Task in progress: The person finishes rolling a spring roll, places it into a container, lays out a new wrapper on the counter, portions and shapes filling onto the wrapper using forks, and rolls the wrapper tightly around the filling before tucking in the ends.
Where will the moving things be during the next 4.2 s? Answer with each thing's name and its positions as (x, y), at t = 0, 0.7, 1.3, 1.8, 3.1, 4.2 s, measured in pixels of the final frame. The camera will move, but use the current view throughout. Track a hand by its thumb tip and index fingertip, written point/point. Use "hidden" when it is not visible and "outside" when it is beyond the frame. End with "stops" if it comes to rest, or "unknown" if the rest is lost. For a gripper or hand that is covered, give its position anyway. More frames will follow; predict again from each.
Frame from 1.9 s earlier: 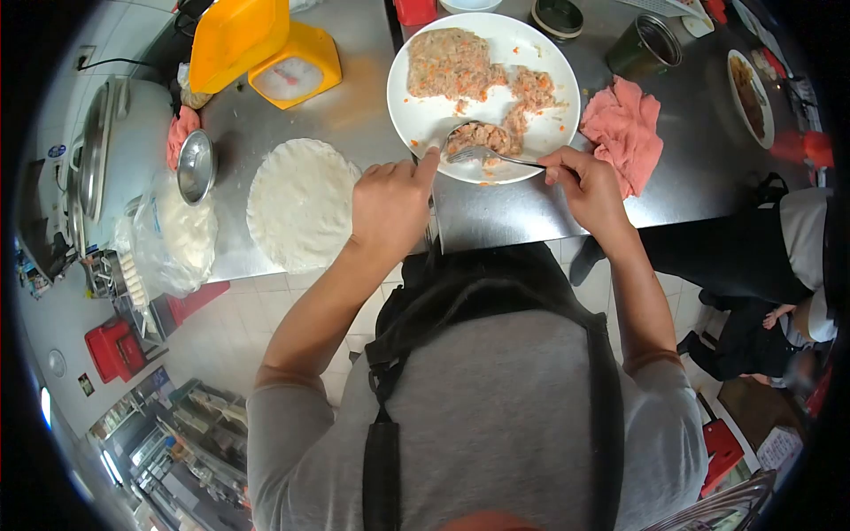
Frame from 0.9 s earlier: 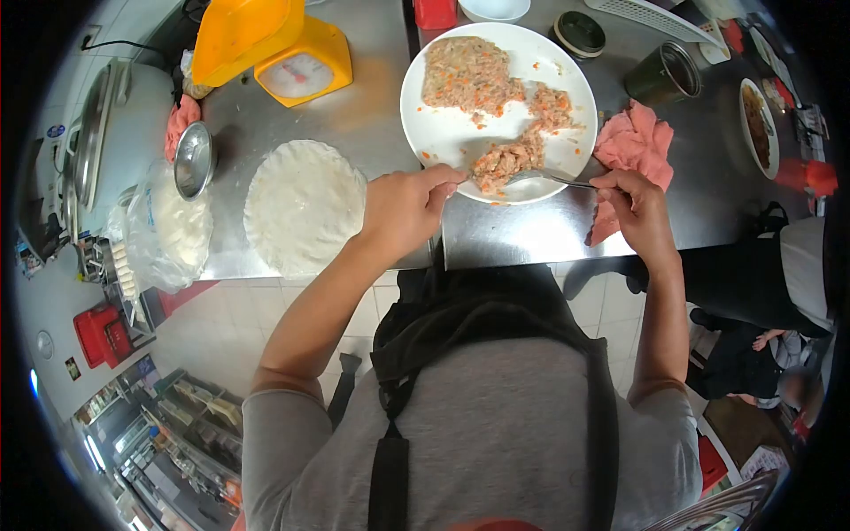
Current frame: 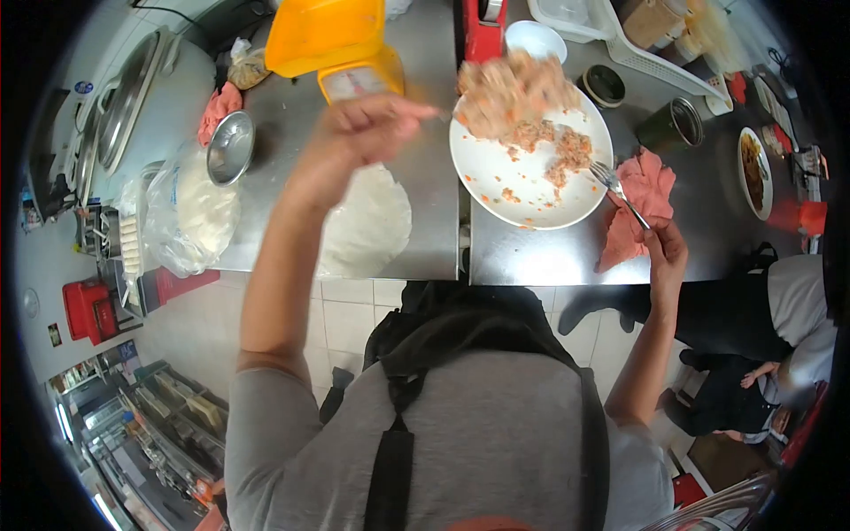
metal spoon: (440, 115) (285, 37) (274, 32) (263, 28) (286, 34) (272, 42)
metal fork: (627, 203) (596, 216) (573, 224) (484, 79) (354, 2) (324, 28)
portion of minced meat and carrot filling: (513, 96) (328, 28) (309, 46) (315, 36) (306, 37) (293, 33)
left hand: (413, 126)/(432, 119) (262, 51)/(274, 38) (247, 57)/(261, 38) (254, 42)/(264, 23) (265, 54)/(277, 40) (257, 63)/(267, 51)
right hand: (647, 231)/(644, 224) (607, 259)/(605, 248) (579, 264)/(581, 258) (532, 123)/(530, 102) outside (354, 23)/(344, 15)

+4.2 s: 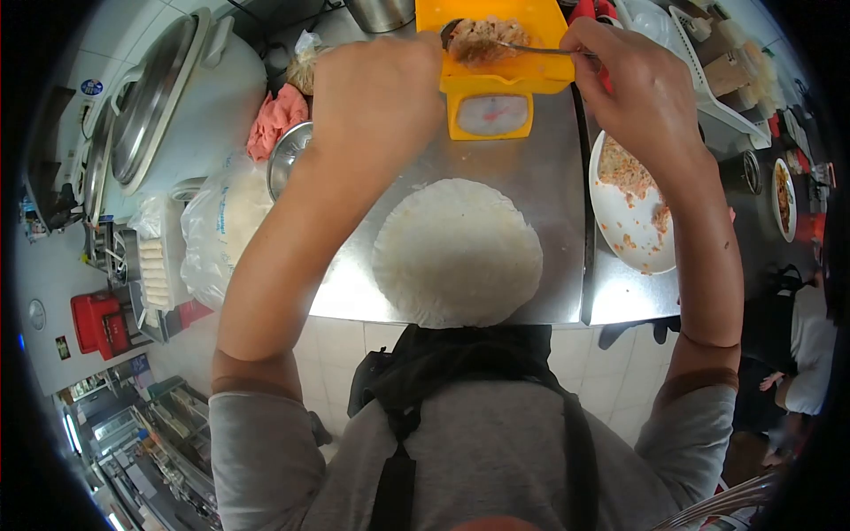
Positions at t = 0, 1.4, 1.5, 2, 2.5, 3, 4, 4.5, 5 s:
metal spoon: (444, 40) (392, 172) (401, 233) (409, 268) (398, 294) (403, 280) (448, 293) stops
metal fork: (538, 50) (585, 142) (578, 237) (508, 293) (496, 297) (492, 305) (518, 309) stops
portion of minced meat and carrot filling: (483, 38) (470, 163) (459, 226) (446, 277) (440, 279) (442, 277) (462, 276) stops
left hand: (420, 63)/(426, 51) (382, 194)/(388, 164) (388, 248)/(398, 229) (393, 283)/(398, 276) (366, 306)/(377, 299) (373, 297)/(390, 287) (410, 304)/(428, 298) (418, 308)/(441, 300) (414, 306)/(437, 299)
right hand: (583, 62)/(575, 48) (681, 176)/(674, 154) (622, 248)/(615, 235) (538, 311)/(535, 305) (529, 318)/(524, 313) (522, 327)/(520, 322) (542, 325)/(543, 323) (546, 324)/(545, 323) (540, 330)/(540, 327)

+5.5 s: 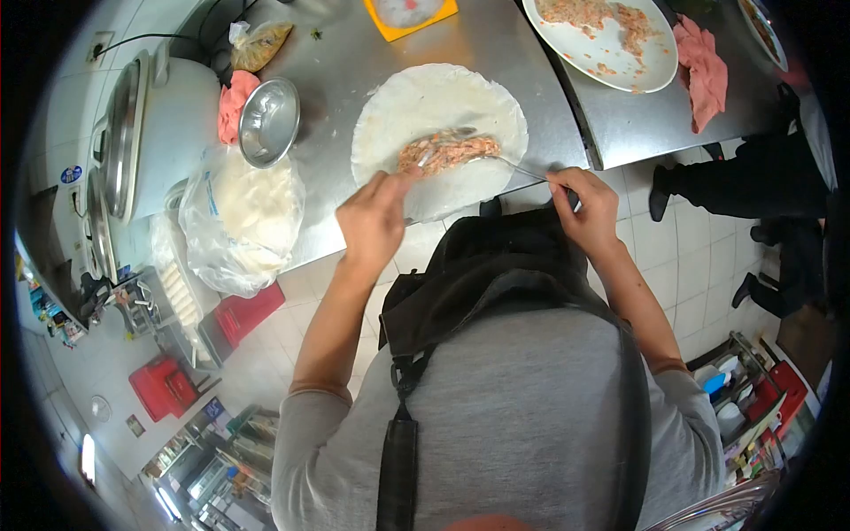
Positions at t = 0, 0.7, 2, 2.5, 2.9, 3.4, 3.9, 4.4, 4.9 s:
metal spoon: (426, 157) (385, 149) (400, 178) (389, 179) (364, 182) (397, 176) (398, 176) (382, 171) (385, 188)
metal fork: (522, 169) (487, 178) (509, 166) (481, 174) (485, 180) (477, 179) (467, 174) (483, 187) (486, 179)
portion of minced meat and carrot filling: (449, 151) (441, 155) (446, 158) (436, 159) stops
left hand: (397, 189)/(412, 175) (365, 183)/(371, 169) (375, 212)/(386, 195) (368, 211)/(376, 197) (346, 215)/(358, 193) (366, 205)/(378, 188) (375, 211)/(387, 189) (359, 201)/(370, 183) (363, 215)/(375, 198)
right hand: (555, 184)/(554, 179) (522, 187)/(521, 183) (544, 175)/(542, 170) (507, 179)/(503, 175) (517, 190)/(515, 184) (510, 193)/(508, 187) (496, 182)/(490, 178) (515, 197)/(511, 193) (514, 192)/(510, 188)

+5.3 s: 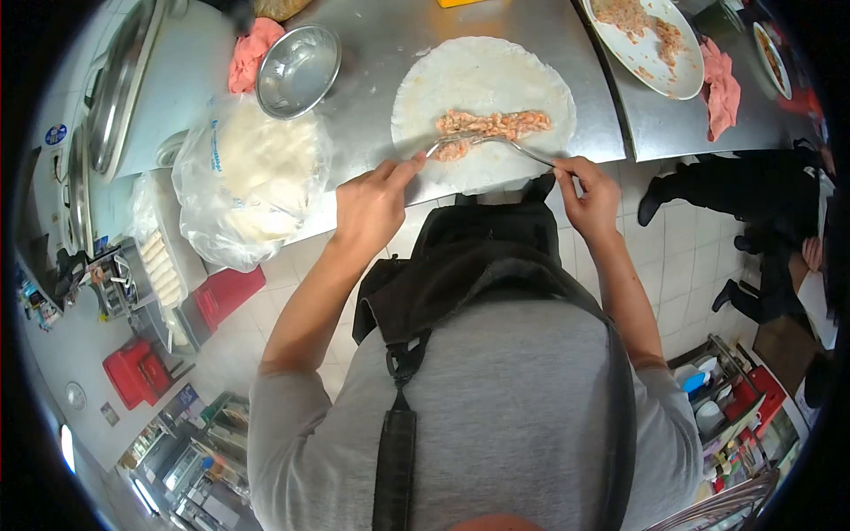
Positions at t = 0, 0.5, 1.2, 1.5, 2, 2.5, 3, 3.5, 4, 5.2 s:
metal spoon: (432, 150) (430, 146) (433, 151) (423, 145) (443, 154) (452, 147) (440, 131) (474, 142) (483, 135) (510, 139)
metal fork: (530, 154) (504, 157) (525, 154) (531, 157) (535, 156) (535, 154) (518, 165) (544, 152) (562, 152) (581, 155)
portion of minced meat and carrot filling: (490, 127) (488, 129) (486, 128) (484, 128) (485, 128) (486, 128) (492, 128) (494, 129) (510, 128) (505, 133)
left hand: (397, 178)/(418, 159) (399, 176)/(417, 160) (399, 183)/(422, 160) (395, 175)/(410, 157) (415, 180)/(428, 165) (421, 175)/(440, 156) (414, 162)/(427, 142) (449, 172)/(461, 152) (457, 164)/(475, 142) (475, 169)/(500, 149)
right hand: (558, 169)/(556, 162) (530, 172)/(526, 165) (554, 169)/(551, 162) (562, 171)/(561, 166) (565, 172)/(565, 166) (565, 172)/(564, 167) (547, 178)/(544, 173) (575, 167)/(573, 162) (591, 172)/(591, 166) (606, 172)/(605, 165)

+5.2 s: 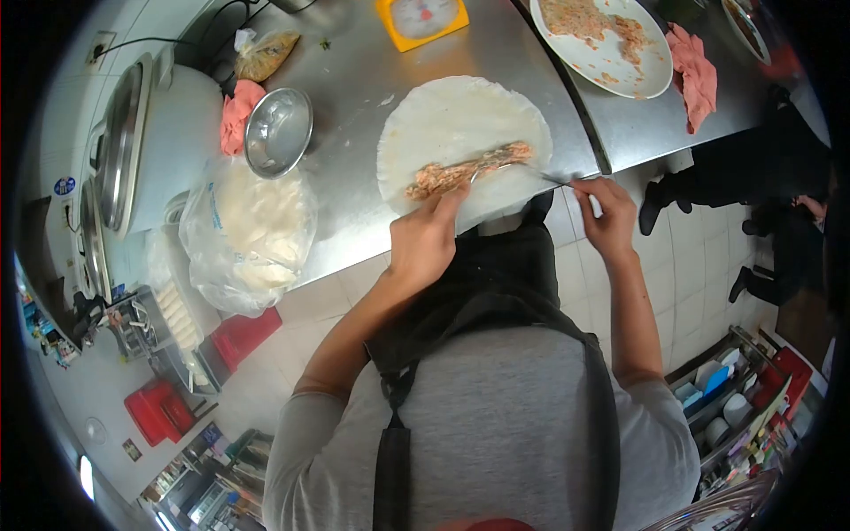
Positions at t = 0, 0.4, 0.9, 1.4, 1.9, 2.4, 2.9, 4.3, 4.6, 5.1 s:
metal spoon: (474, 175) (406, 197) (412, 208) (405, 203) (415, 201) (423, 195) (423, 188) (391, 186) (370, 214) (377, 232)
metal fork: (550, 178) (484, 197) (488, 194) (500, 190) (508, 190) (509, 193) (522, 185) (468, 209) (469, 215) (465, 220)
left hand: (445, 209)/(465, 188) (387, 229)/(397, 210) (387, 240)/(401, 220) (372, 242)/(392, 216) (382, 237)/(401, 212) (394, 227)/(410, 206) (398, 227)/(412, 201) (370, 222)/(380, 199) (352, 250)/(359, 232) (356, 267)/(362, 246)
right hand: (578, 191)/(575, 184) (511, 207)/(507, 202) (516, 202)/(514, 197) (532, 196)/(531, 191) (534, 201)/(533, 196) (538, 205)/(536, 200) (549, 197)/(548, 191) (499, 217)/(497, 213) (504, 224)/(499, 218) (502, 228)/(497, 223)

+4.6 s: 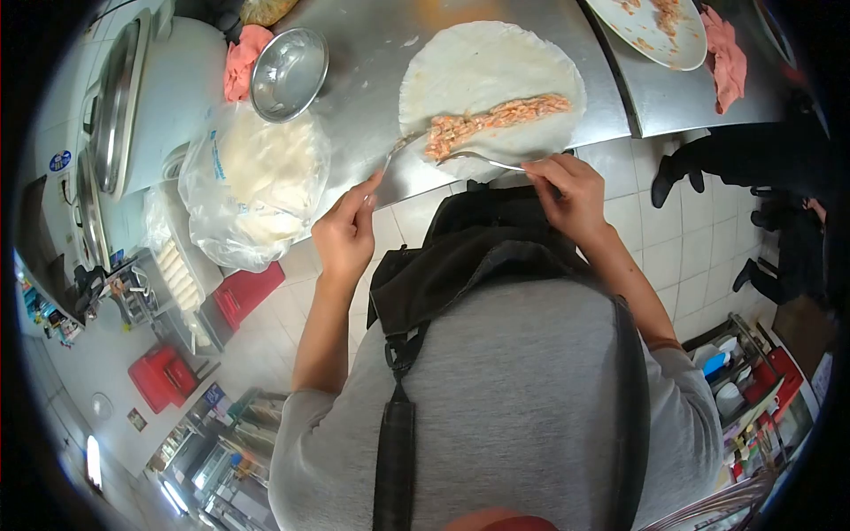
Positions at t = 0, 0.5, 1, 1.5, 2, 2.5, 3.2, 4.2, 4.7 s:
metal spoon: (389, 158) (396, 177) (444, 131) (461, 132) (453, 134) (454, 134) (478, 134) (531, 116) (523, 93)
metal fork: (498, 163) (495, 168) (553, 137) (554, 132) (568, 134) (567, 132) (558, 135) (598, 125) (601, 130)
portion of minced meat and carrot filling: (495, 118) (497, 117) (504, 113) (502, 114) (500, 115) (500, 115) (502, 114) (510, 112) (516, 112)
left hand: (368, 197)/(377, 177) (373, 215)/(380, 192) (409, 163)/(432, 138) (425, 164)/(446, 143) (414, 167)/(438, 146) (420, 165)/(439, 145) (447, 171)/(463, 147) (493, 144)/(519, 122) (489, 130)/(511, 104)
right hand: (534, 176)/(531, 169) (533, 180)/(530, 174) (581, 150)/(579, 142) (583, 147)/(580, 139) (594, 145)/(591, 139) (594, 148)/(592, 140) (587, 145)/(585, 140) (629, 143)/(628, 135) (631, 146)/(628, 138)

